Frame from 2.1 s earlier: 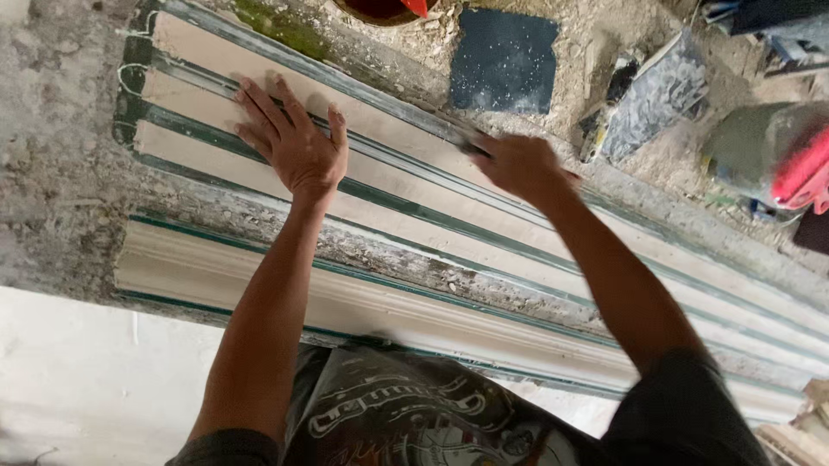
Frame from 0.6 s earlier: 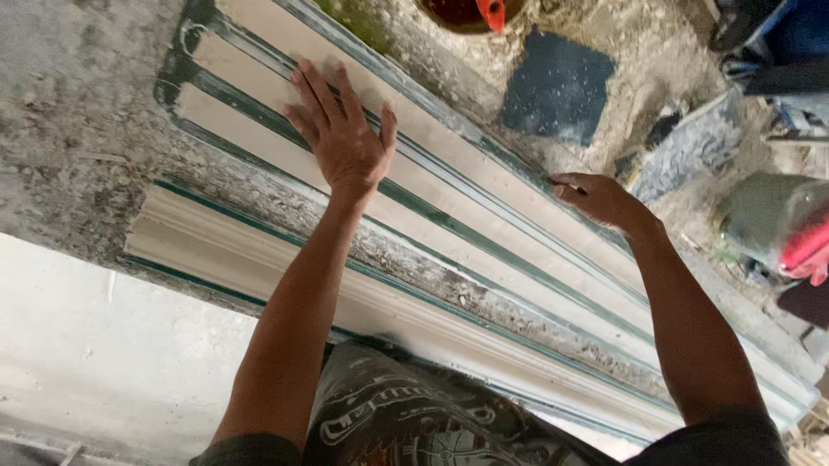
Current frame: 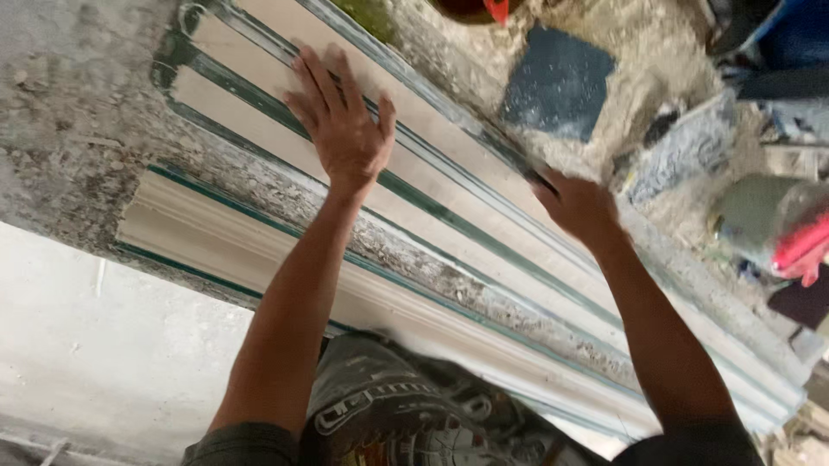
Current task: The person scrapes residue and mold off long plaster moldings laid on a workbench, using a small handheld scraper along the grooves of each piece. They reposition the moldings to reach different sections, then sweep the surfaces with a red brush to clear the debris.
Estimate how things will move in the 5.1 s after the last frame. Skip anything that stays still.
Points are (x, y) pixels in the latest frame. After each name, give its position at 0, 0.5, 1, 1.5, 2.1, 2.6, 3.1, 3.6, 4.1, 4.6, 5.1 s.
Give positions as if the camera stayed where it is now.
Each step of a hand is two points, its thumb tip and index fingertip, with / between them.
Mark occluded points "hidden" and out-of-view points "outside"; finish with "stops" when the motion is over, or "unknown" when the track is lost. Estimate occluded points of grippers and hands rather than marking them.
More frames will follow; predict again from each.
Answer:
small scraper with red and black handle: (560, 195) (481, 131) (472, 126) (421, 79) (406, 53) (424, 83) (435, 80) (427, 61) (462, 103) (448, 284) (390, 374)
left hand: (383, 92)/(336, 54) (378, 90)/(342, 53) (374, 86)/(339, 51) (374, 88)/(341, 55) (316, 10)/outside outside outside (260, 1)/outside outside outside (211, 29)/(191, 31)
right hand: (523, 181)/(526, 157) (457, 135)/(458, 111) (452, 129)/(457, 107) (401, 88)/(400, 62) (380, 55)/(381, 26) (400, 79)/(401, 48) (401, 76)/(403, 43) (381, 52)/(386, 24) (446, 105)/(446, 87) (436, 257)/(434, 249) (381, 376)/(385, 374)

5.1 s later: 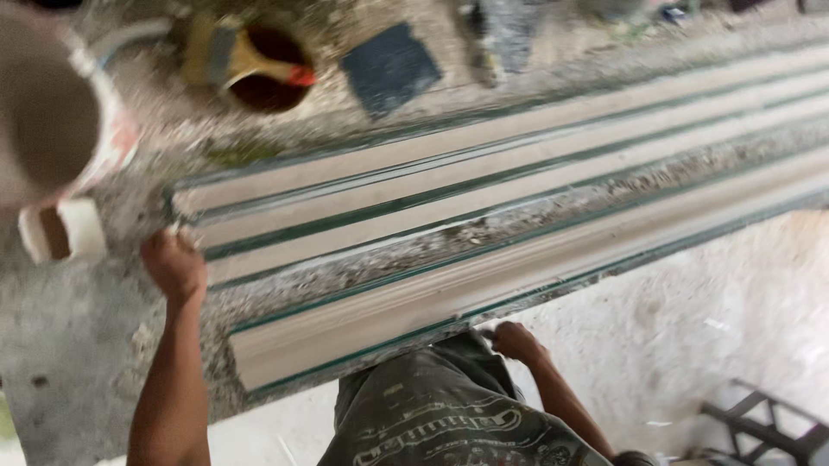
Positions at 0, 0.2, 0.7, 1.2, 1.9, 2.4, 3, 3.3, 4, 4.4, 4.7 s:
small scraper with red and black handle: (499, 337) (495, 336) (631, 386) (683, 337) (795, 180) outside outside (808, 97) (782, 97) (775, 91) (709, 105)
left hand: (182, 225)/(175, 235) (192, 245)/(191, 253) (524, 245)/(518, 247) (664, 219)/(646, 223) (742, 165)/(730, 153) (738, 161)/(708, 159) (741, 147)/(710, 148) (746, 141)/(712, 145) (743, 140)/(717, 141) (760, 136)/(738, 134) (748, 140)/(723, 142)
right hand: (493, 343)/(496, 341) (486, 339)/(487, 330) (630, 363)/(631, 352) (694, 317)/(682, 308) (795, 174)/(785, 170) outside outside (801, 109)/(782, 106) (779, 106)/(755, 105) (770, 105)/(754, 100) (705, 117)/(685, 114)

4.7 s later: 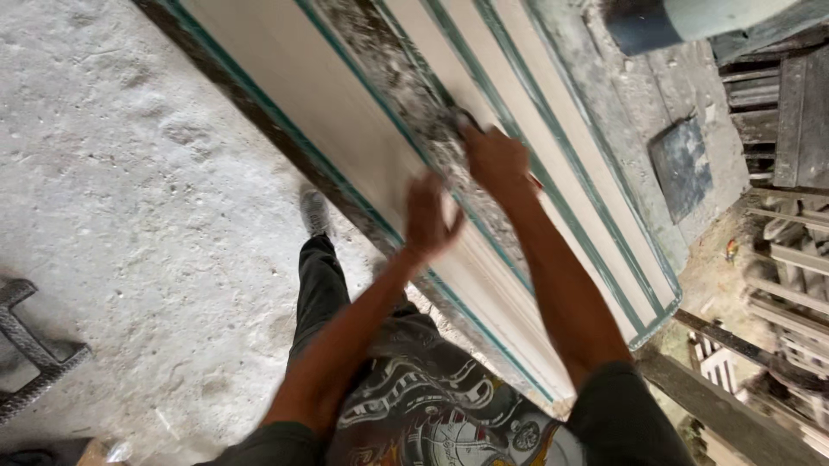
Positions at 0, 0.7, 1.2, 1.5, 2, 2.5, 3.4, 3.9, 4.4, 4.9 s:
small scraper with red and black handle: (487, 145) (459, 84) outside (495, 124) (566, 202) (550, 187) (473, 61) (440, 10) (490, 83) (578, 190)
left hand: (464, 205)/(447, 174) (362, 94)/(296, 33) (368, 92)/(300, 33) (364, 84)/(293, 26) (368, 105)/(316, 71) (354, 104)/(306, 74) (364, 106)/(318, 74) (367, 107)/(321, 74) (367, 104)/(319, 69) (353, 109)/(311, 81)
right hand: (470, 149)/(465, 128) (437, 86)/(436, 56) outside (472, 117)/(476, 97) (544, 198)/(548, 182) (524, 177)/(527, 160) (455, 62)/(458, 47) (423, 10)/outside (468, 82)/(470, 53) (557, 180)/(565, 161)

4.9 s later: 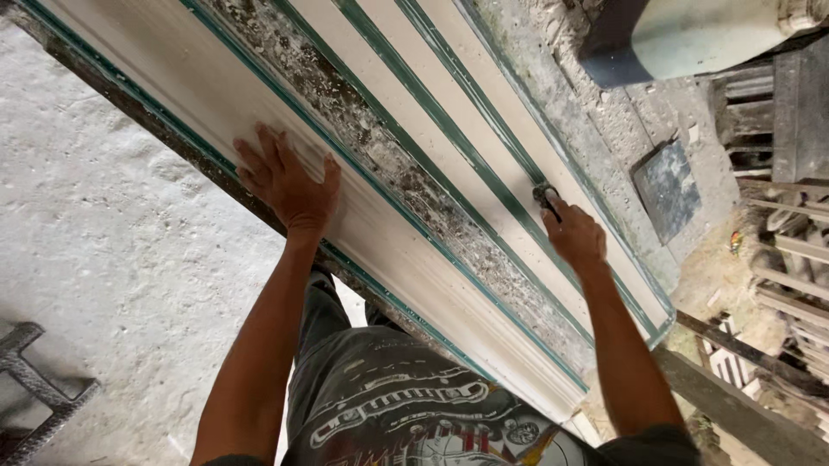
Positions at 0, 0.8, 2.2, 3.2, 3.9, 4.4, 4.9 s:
small scraper with red and black handle: (560, 217) (520, 159) (644, 304) (636, 289) (558, 178) (580, 207) (566, 184)
left hand: (326, 153)/(281, 131) (319, 152)/(278, 127) (463, 150)/(423, 85) (448, 168)/(411, 87) (466, 167)/(431, 86) (472, 178)/(437, 94) (403, 101)/(366, 33)
right hand: (538, 208)/(546, 188) (502, 160)/(503, 142) (624, 292)/(627, 280) (613, 277)/(613, 262) (543, 175)/(545, 165) (557, 196)/(559, 181) (540, 170)/(546, 157)

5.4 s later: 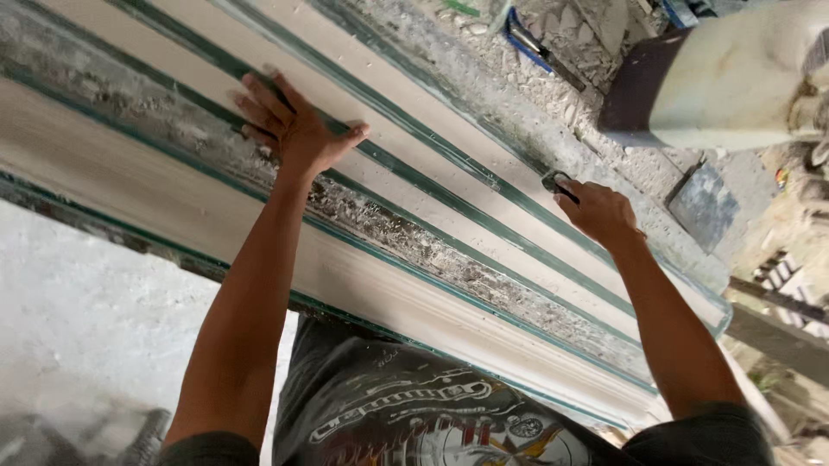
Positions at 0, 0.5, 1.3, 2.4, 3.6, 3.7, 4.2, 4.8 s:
small scraper with red and black handle: (584, 202) (533, 158) (443, 61) (502, 175) (386, 79) (314, 24) (324, 35) outside
left hand: (364, 128)/(272, 70) (370, 132)/(274, 71) (368, 120)/(272, 58) (370, 125)/(278, 59) (282, 74)/(151, 0) stops
right hand: (553, 193)/(560, 179) (501, 150)/(501, 126) (418, 65)/(417, 47) (476, 176)/(480, 158) (363, 86)/(368, 63) (293, 30)/(299, 4) (296, 39)/(301, 9) outside

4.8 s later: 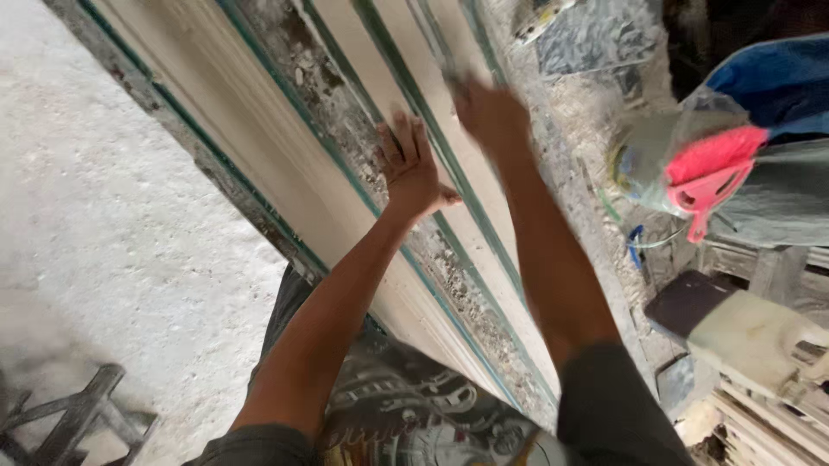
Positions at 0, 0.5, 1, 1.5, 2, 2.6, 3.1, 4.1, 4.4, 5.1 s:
small scraper with red and black handle: (477, 104) (489, 113) (588, 305) (545, 341) (538, 324) (455, 156) (446, 131) (505, 161) (460, 32) (497, 126)
left hand: (463, 197)/(411, 118) (467, 199)/(415, 124) (451, 182)/(410, 107) (380, 189)/(340, 154) (379, 184)/(345, 154) (398, 214)/(374, 174) (291, 76)/(230, 33) stops
right hand: (452, 90)/(461, 73) (468, 102)/(477, 86) (557, 284)/(556, 269) (529, 333)/(536, 325) (522, 316)/(529, 299) (434, 151)/(443, 140) (426, 125)/(440, 111) (479, 145)/(492, 122) (442, 34)/(453, 16) (464, 102)/(479, 79)

